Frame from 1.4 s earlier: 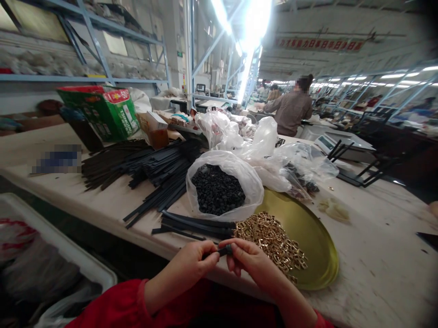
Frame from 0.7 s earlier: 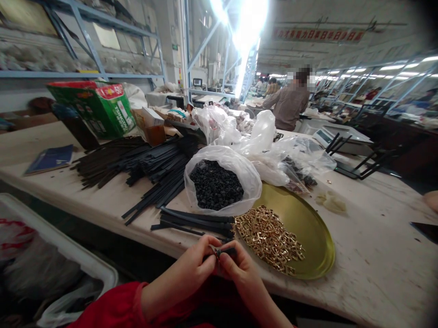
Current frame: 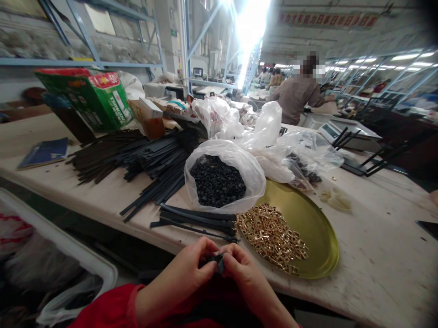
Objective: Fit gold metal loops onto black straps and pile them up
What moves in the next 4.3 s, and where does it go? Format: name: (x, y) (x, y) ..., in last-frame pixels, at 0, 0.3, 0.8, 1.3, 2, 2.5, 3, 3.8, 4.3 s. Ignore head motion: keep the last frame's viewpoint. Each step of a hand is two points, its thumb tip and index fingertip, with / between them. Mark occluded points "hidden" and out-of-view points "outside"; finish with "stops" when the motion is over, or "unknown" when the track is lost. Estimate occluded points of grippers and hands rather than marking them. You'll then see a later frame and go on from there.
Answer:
black strap: (218, 261) (219, 267) (222, 310) (219, 309) (203, 219) (195, 215) stops
black strap: hidden hidden hidden hidden hidden (146, 190) (209, 246) (194, 234) (215, 240)
gold metal loop: (215, 258) hidden hidden hidden hidden hidden hidden (234, 239) (234, 239)
left hand: (218, 263)/(220, 257) (215, 276)/(220, 260) (220, 312)/(227, 291) (221, 304)/(213, 327) (203, 203)/(201, 205) (174, 180)/(173, 182) (199, 268)/(199, 266) (208, 222)/(211, 220) (217, 243)/(220, 252)
right hand: (222, 256)/(228, 263) (222, 260)/(226, 258) (224, 299)/(225, 301) (220, 298)/(213, 297) (220, 227)/(222, 219) (212, 239)/(213, 224) (209, 228)/(212, 236) (232, 186)/(229, 184) (238, 226)/(236, 224)

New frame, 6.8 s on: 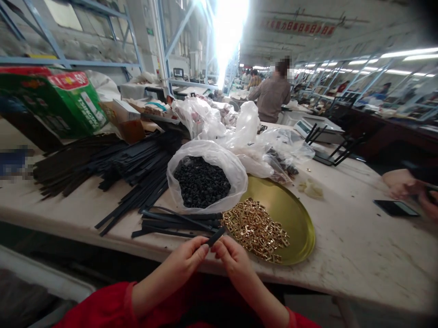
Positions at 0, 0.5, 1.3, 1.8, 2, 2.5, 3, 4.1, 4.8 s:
black strap: (205, 246) (206, 237) (197, 261) (209, 234) (208, 234) (207, 241) (207, 260) (211, 258) (196, 232)
gold metal loop: hidden hidden hidden (227, 229) (216, 240) (217, 244) (218, 249) (205, 262) hidden
left hand: (214, 245)/(215, 248) (213, 235)/(211, 247) (207, 247)/(210, 252) (212, 234)/(214, 244) (214, 236)/(215, 244) (216, 244)/(214, 251) (206, 265)/(208, 277) (210, 264)/(204, 272) (200, 233)/(203, 236)
right hand: (217, 241)/(213, 251) (236, 217)/(235, 216) (236, 217)/(233, 222) (227, 228)/(225, 224) (214, 242)/(214, 233) (213, 249)/(216, 246) (222, 250)/(224, 245) (209, 261)/(209, 263) (223, 195)/(220, 195)

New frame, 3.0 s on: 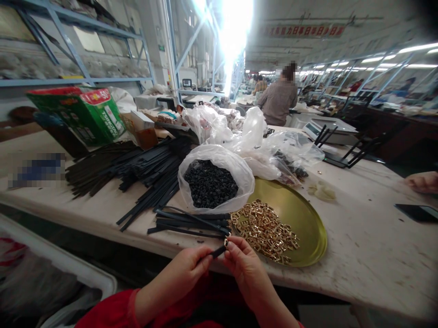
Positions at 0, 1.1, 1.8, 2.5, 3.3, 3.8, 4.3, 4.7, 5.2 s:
black strap: (216, 253) (219, 252) (205, 229) (200, 226) (209, 242) (213, 249) (213, 252) (210, 256) (212, 265)
gold metal loop: (226, 243) (214, 255) hidden hidden hidden hidden (211, 251) (212, 252) hidden
small black keeper loop: hidden hidden hidden (232, 194) (220, 238) (222, 244) (217, 250) (217, 257) (216, 267)
left hand: (215, 258)/(217, 269) (219, 256)/(213, 265) (209, 229)/(212, 232) (208, 225)/(207, 228) (210, 245)/(210, 252) (212, 252)/(213, 259) (212, 257)/(217, 245) (211, 253)/(209, 249) (214, 267)/(215, 269)
right hand: (229, 244)/(232, 240) (218, 254)/(217, 257) (230, 196)/(228, 196) (236, 198)/(230, 196) (221, 237)/(216, 233) (224, 239)/(220, 240) (218, 246)/(217, 248) (219, 251)/(214, 252) (218, 262)/(225, 267)

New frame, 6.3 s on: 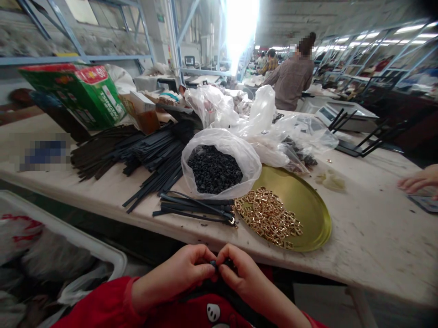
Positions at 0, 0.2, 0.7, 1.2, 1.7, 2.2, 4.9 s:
black strap: (216, 269) (215, 270) (214, 279) (212, 284) (213, 260) (215, 211) hidden
bundle of black straps: (195, 209) (195, 209) (195, 209) (195, 209) (195, 209) (196, 204) outside
small black keeper loop: (214, 264) (214, 267) (215, 277) (212, 282) (213, 259) hidden hidden
left hand: (215, 271)/(218, 270) (214, 273)/(220, 273) (210, 284)/(222, 279) (209, 285)/(212, 295) (208, 264)/(208, 277) (208, 223)/(213, 206) outside/(62, 327)
right hand: (221, 268)/(218, 266) (218, 269)/(220, 268) (221, 273)/(220, 275) (220, 282)/(214, 279) (218, 260)/(212, 255) (225, 215)/(224, 213) unknown

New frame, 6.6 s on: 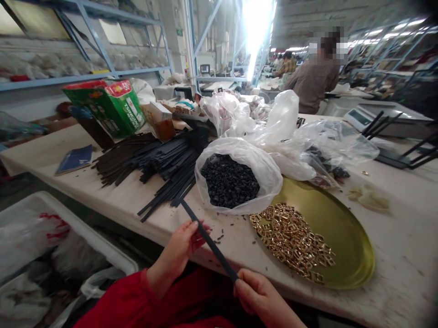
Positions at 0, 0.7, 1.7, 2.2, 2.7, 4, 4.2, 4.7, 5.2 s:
black strap: (209, 241) (201, 241) (195, 258) (190, 269) (220, 249) (227, 265) (227, 261) (223, 244) (222, 245)
gold metal loop: hidden hidden hidden hidden hidden hidden hidden (251, 217) (244, 234)
small black keeper loop: hidden hidden (244, 191) (238, 226) (237, 239) (231, 262) hidden hidden hidden
left hand: (199, 223)/(203, 223) (215, 231)/(219, 231) (211, 237)/(219, 234) (214, 249)/(224, 246) (222, 252)/(219, 266) (222, 271)/(227, 248) (225, 266)/(228, 248) (226, 245)/(227, 254) (232, 251)/(231, 252)
right hand: (229, 284)/(233, 300) (246, 192)/(240, 190) (244, 192)/(240, 191) (241, 227)/(245, 226) (239, 241)/(237, 234) (228, 265)/(227, 263) (228, 260)/(223, 263) (255, 219)/(252, 221) (236, 253)/(231, 253)

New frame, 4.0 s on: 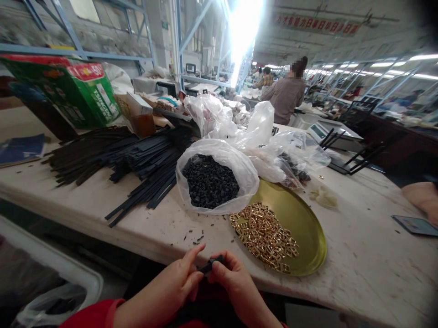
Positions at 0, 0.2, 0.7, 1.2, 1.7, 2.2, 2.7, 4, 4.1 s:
black strap: (207, 267) (208, 263) (205, 246) (204, 246) (202, 253) (205, 262) (208, 265) (201, 249) (201, 236)
gold metal loop: hidden hidden (232, 218) (225, 234) (214, 259) (211, 255) (207, 263) (203, 246) hidden
left hand: (203, 273)/(208, 249) (206, 267)/(209, 249) (207, 247)/(208, 255) (213, 251)/(213, 253) (210, 257)/(212, 259) (206, 264)/(208, 277) (208, 273)/(207, 278) (205, 251)/(207, 244) (204, 239)/(207, 240)
right hand: (209, 267)/(208, 265) (209, 261)/(204, 265) (236, 219)/(233, 221) (217, 253)/(212, 254) (209, 268)/(204, 251) (215, 256)/(214, 251) (210, 265)/(208, 261) (215, 232)/(210, 245) (220, 207)/(218, 215)

